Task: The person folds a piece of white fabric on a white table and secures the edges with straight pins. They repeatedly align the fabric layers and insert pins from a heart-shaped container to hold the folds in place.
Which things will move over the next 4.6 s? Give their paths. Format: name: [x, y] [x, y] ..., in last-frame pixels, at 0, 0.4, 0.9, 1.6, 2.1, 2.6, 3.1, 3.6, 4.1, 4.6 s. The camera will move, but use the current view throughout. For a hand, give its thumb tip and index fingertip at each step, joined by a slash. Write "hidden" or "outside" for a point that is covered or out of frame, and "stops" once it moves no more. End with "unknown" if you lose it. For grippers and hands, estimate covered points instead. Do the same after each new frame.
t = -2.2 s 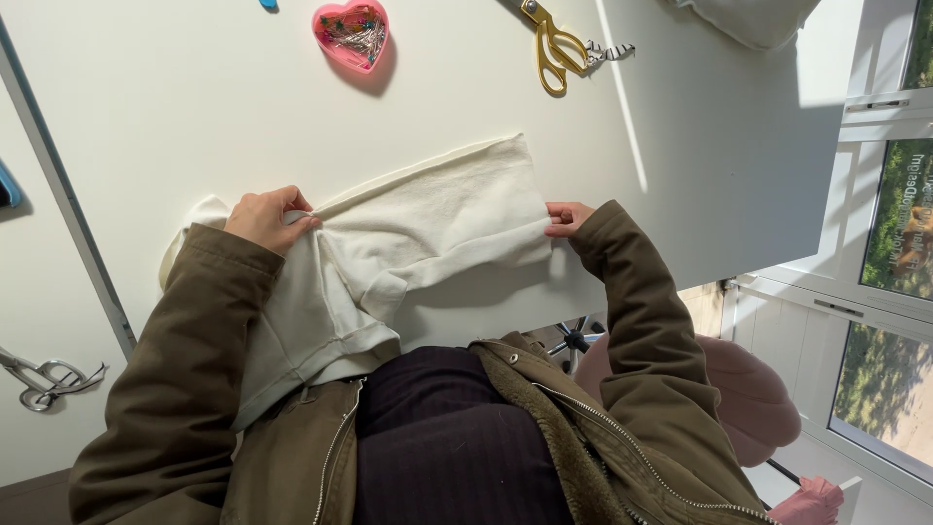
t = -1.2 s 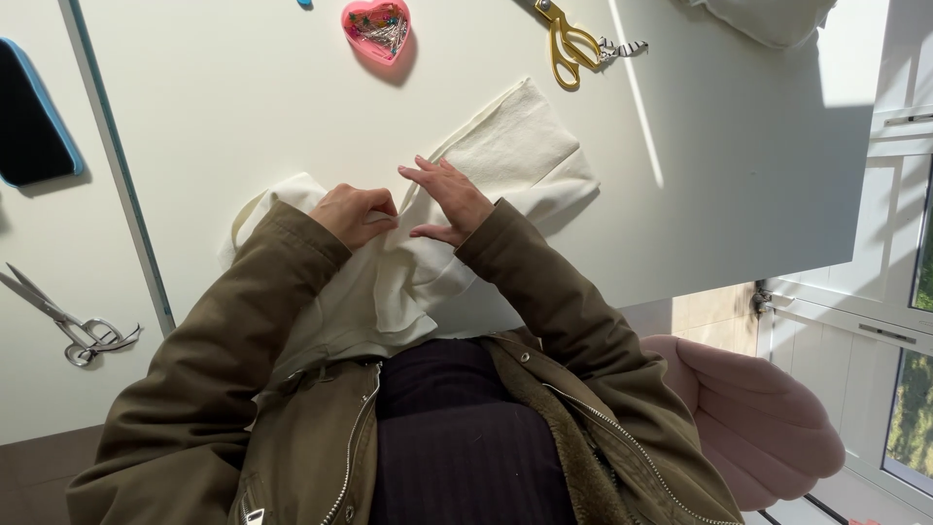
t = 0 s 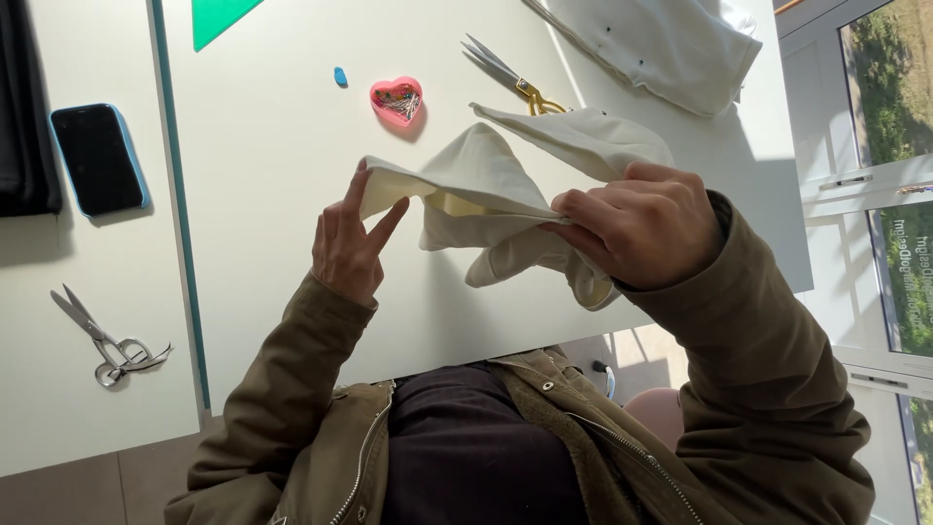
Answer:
white fabric piece: [503, 197] [538, 284] [528, 267] [496, 260] [502, 231] [514, 215] [536, 219] [452, 270] [384, 250] [370, 226]
left hand: [365, 227]/[403, 203] [503, 286]/[497, 260] [490, 268]/[487, 232] [461, 262]/[457, 237] [406, 262]/[405, 248] [345, 249]/[329, 242] [348, 256]/[330, 257] [238, 295]/[211, 315] [336, 244]/[324, 199] [317, 234]/[335, 195]
right hand: [552, 231]/[564, 203] [532, 248]/[540, 228] [531, 237]/[539, 217] [503, 232]/[504, 210] [534, 212]/[544, 186] [568, 195]/[579, 171] [593, 189]/[608, 170] [591, 268]/[584, 253] [438, 214]/[439, 202] [433, 218]/[436, 210]

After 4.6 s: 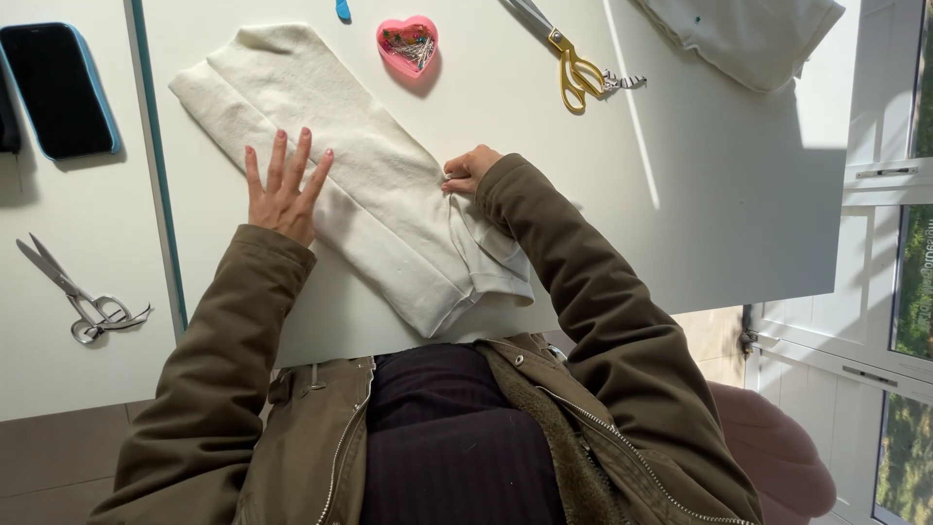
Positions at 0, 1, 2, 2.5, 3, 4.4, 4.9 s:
white fabric piece: [372, 197] [417, 270] [426, 275] [424, 274] [431, 272] [382, 285] [399, 245]
left hand: [314, 202]/[334, 160] [425, 228]/[428, 226] [435, 231]/[441, 229] [435, 229]/[438, 229] [452, 238]/[439, 228] [316, 284]/[300, 276] [379, 198]/[370, 196]
right hand: [441, 192]/[445, 183] [460, 225]/[462, 222] [449, 229]/[452, 222] [448, 231]/[451, 222] [456, 229]/[459, 219] [592, 257]/[597, 250] [550, 167]/[551, 160]

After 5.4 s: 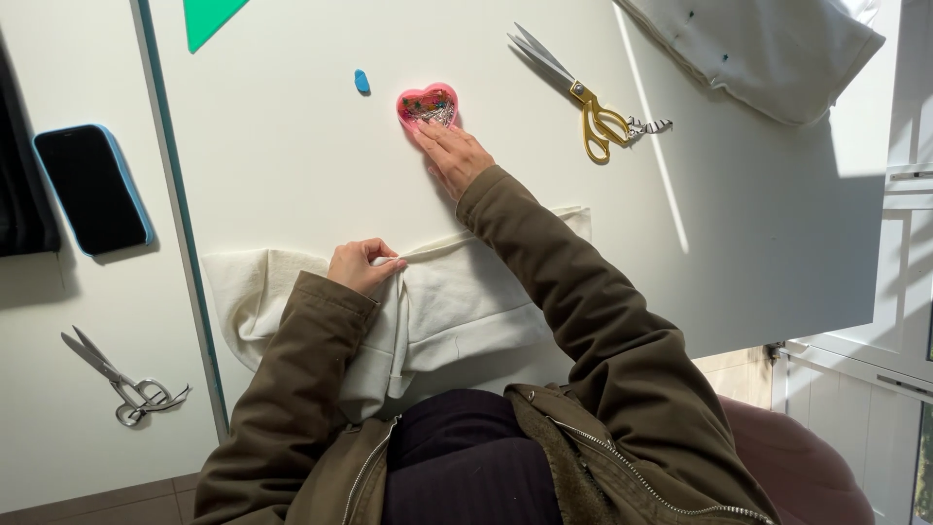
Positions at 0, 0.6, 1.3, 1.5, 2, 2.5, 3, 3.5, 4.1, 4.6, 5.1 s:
white fabric piece: [415, 299] [415, 312] [415, 307] [416, 307] [416, 308] [418, 312] [419, 318] stops
pink heart-shaped pin container: [427, 109] [427, 162] stops
green-headed straight pin: hidden hidden hidden [436, 151] [432, 246] [420, 275] stops
right hand: [438, 164]/[419, 128] [424, 158]/[428, 154] [434, 161]/[434, 144] [438, 154]/[436, 146] [452, 246]/[455, 243] [430, 285]/[431, 283] [424, 285]/[428, 286] stops

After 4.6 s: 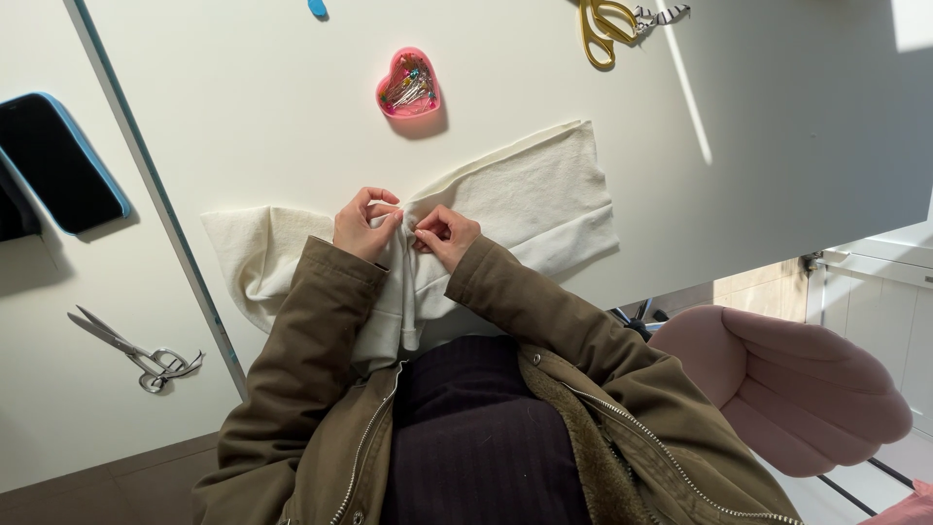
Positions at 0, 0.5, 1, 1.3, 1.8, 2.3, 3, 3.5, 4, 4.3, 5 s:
white fabric piece: [420, 265] [421, 264] [420, 247] [424, 244] [425, 243] [421, 242] [423, 245] [428, 254] [436, 259] stops
yellow-headed straight pin: hidden hidden hidden hidden hidden hidden [434, 116] [449, 209] stops
left hand: [400, 213]/[393, 201] [400, 211]/[389, 196] [417, 207]/[406, 175] [430, 199]/[419, 180] [429, 187]/[428, 182] [424, 187]/[424, 181] [426, 187]/[425, 182] [433, 186]/[430, 180] [446, 200]/[444, 196] [439, 189]/[438, 185] [441, 197]/[446, 196]
right hand: [418, 232]/[421, 231] [417, 231]/[422, 229] [441, 195]/[436, 176] [435, 191]/[436, 182] [430, 179]/[437, 170] [409, 75]/[406, 67] [435, 129]/[439, 125] [453, 216]/[456, 212] stops

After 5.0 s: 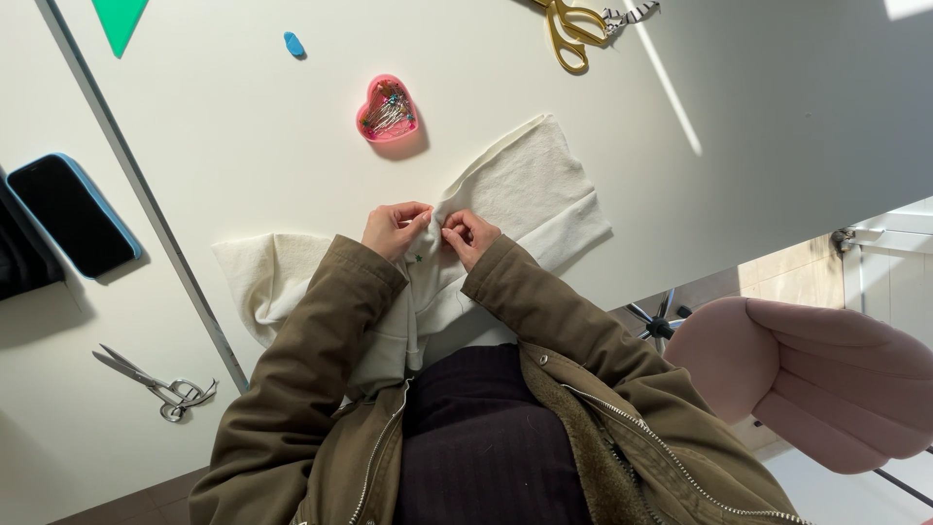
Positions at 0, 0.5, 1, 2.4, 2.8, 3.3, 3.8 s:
white fabric piece: [430, 273] [425, 265] [415, 272] [464, 264] [464, 249] [440, 263] [433, 263]
yellow-headed straight pin: [439, 223] [423, 202] stops
left hand: [429, 213]/[435, 211] [414, 220]/[405, 211] [383, 224]/[386, 204] [460, 280]/[465, 222] [454, 273]/[460, 219] [449, 218]/[435, 199] [450, 220]/[433, 208]
right hand: [444, 231]/[446, 227] [490, 212]/[494, 193] [549, 261]/[539, 210] [493, 203]/[493, 190] [481, 176]/[485, 166] [458, 210]/[467, 187] [462, 216]/[464, 206]

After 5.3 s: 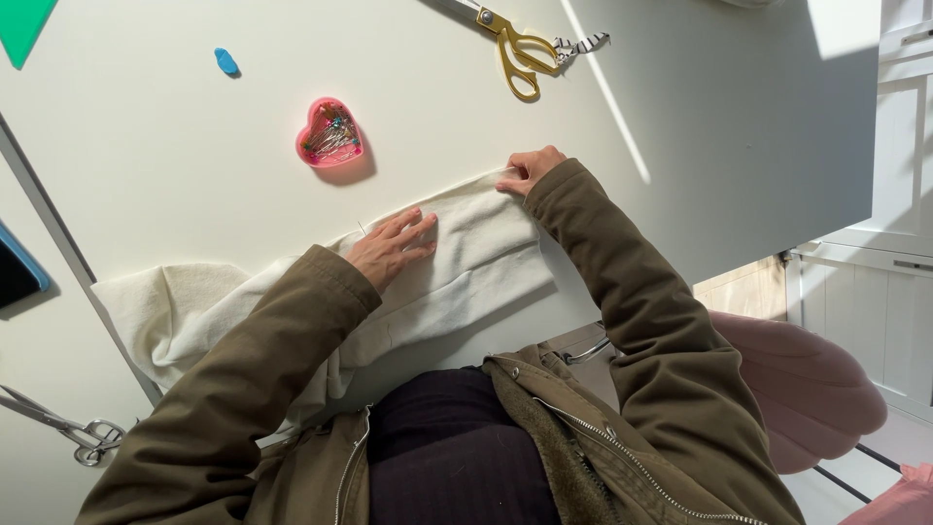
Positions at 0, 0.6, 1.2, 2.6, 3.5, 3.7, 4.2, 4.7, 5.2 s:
white fabric piece: [394, 299] [421, 289] [322, 271] [388, 286] [404, 311] [393, 301] [392, 306] [349, 305] [336, 303]
straight pin: hidden hidden hidden [469, 220] [458, 236] [450, 229] [447, 236] [405, 233] hidden
left hand: [399, 258]/[432, 247] [429, 269]/[449, 213] [443, 238]/[457, 212] [441, 217]/[429, 208] [455, 228]/[454, 221] [444, 212]/[442, 205] [444, 221]/[441, 210] [347, 264]/[332, 247] [389, 201]/[378, 198]
right hand: [495, 188]/[512, 178] [509, 180]/[530, 177] [358, 125]/[355, 121] [474, 228]/[480, 228] [459, 237]/[469, 235] [457, 239]/[463, 239] [454, 240]/[460, 239] [435, 283]/[445, 216] [349, 115]/[346, 115]

